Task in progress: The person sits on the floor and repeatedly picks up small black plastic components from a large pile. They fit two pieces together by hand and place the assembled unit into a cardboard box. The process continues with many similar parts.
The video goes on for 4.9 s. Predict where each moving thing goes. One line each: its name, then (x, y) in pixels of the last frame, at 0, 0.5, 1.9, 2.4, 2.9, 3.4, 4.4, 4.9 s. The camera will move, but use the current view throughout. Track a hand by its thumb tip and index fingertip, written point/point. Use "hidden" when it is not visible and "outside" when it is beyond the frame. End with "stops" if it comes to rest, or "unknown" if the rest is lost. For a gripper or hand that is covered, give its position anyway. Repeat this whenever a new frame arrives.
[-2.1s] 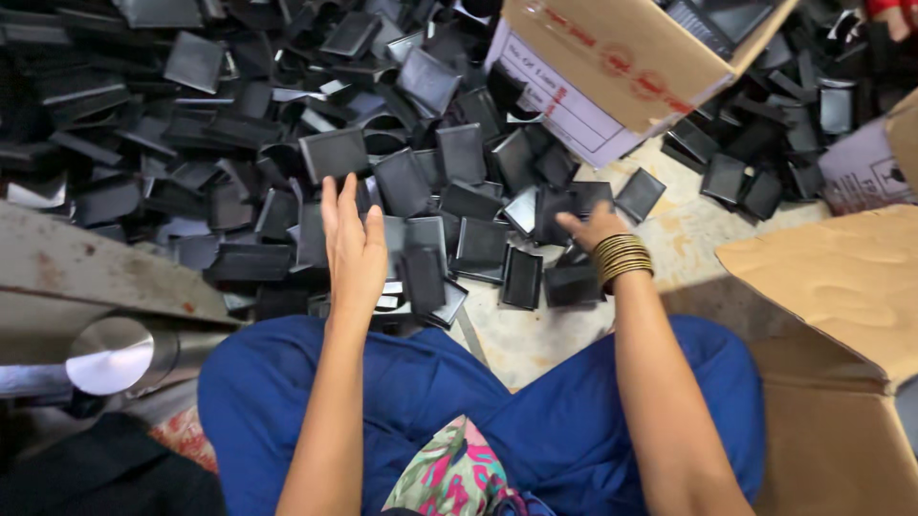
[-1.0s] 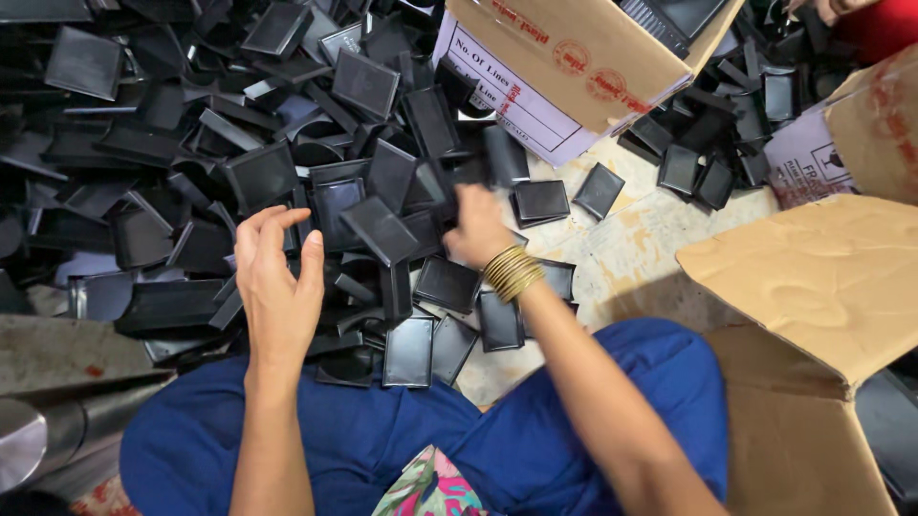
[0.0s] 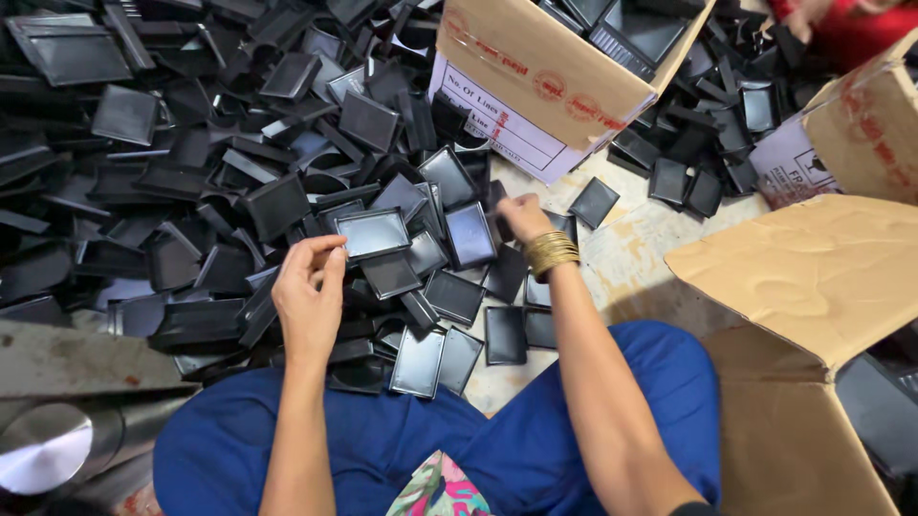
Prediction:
shiny black plastic case half: (373, 232) (379, 273) (372, 270) (396, 262) (416, 262) hidden hidden hidden
black plastic case half: hidden (475, 242) (381, 262) (400, 263) (417, 263) hidden hidden hidden
black plastic case half: hidden hidden hidden hidden hidden hidden (470, 230) (414, 218)
left hand: (342, 250)/(340, 238) (333, 250)/(363, 236) (328, 254)/(350, 222) (379, 236)/(366, 265) (368, 239)/(369, 250) (308, 234)/(311, 222) (343, 252)/(350, 218) (329, 244)/(350, 208)
right hand: (496, 201)/(508, 196) (459, 248)/(467, 229) (394, 290)/(397, 229) (430, 274)/(422, 246) (448, 257)/(450, 228) (477, 216)/(480, 210) (466, 249)/(481, 217) (437, 259)/(441, 206)

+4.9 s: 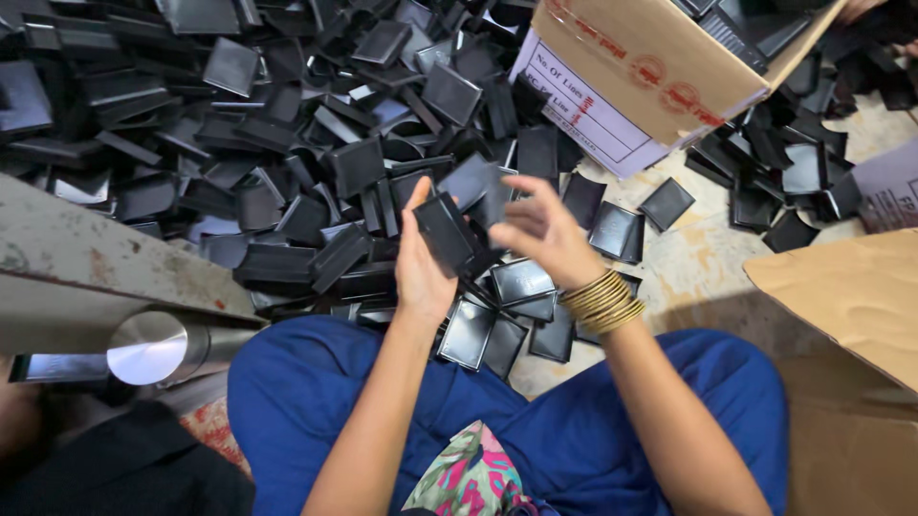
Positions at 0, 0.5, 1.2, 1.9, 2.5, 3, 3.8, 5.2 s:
ribbed black plastic case half: (445, 236) (445, 241) (448, 243) (629, 50) hidden hidden hidden hidden
black plastic case half: (483, 193) (452, 238) (451, 246) (629, 50) hidden hidden hidden hidden
left hand: (401, 207)/(424, 175) (409, 217)/(428, 189) (383, 213)/(411, 208) (313, 201)/(358, 178) (344, 192)/(364, 198) (420, 268)/(431, 240) (403, 280)/(393, 250) (328, 193)/(326, 213)
right hand: (501, 237)/(511, 186) (450, 276)/(457, 206) (459, 271)/(458, 229) (604, 144)/(598, 110) (543, 277)/(545, 230) (494, 268)/(475, 232) (491, 268)/(478, 217) (518, 299)/(521, 287)

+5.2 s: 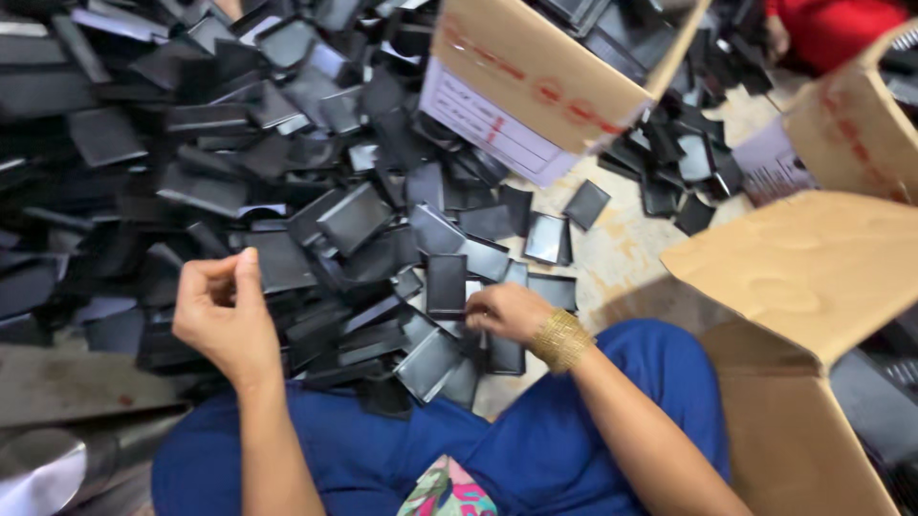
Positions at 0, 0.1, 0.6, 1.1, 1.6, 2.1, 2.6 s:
cardboard box with white label: (559, 79) (559, 79) (559, 79) (559, 79) (559, 79) (565, 90) (681, 50)
left hand: (241, 249)/(243, 271) (241, 253)/(257, 282) (305, 267)/(310, 287) (335, 260)/(328, 284) (368, 263)/(354, 282) (359, 268)/(343, 289) (291, 486)/(271, 472)
right hand: (465, 320)/(466, 307) (469, 294)/(474, 280) (442, 266)/(437, 241) (599, 196)/(629, 177) (548, 155)/(560, 154) (562, 76)/(602, 37) (718, 93)/(721, 80)

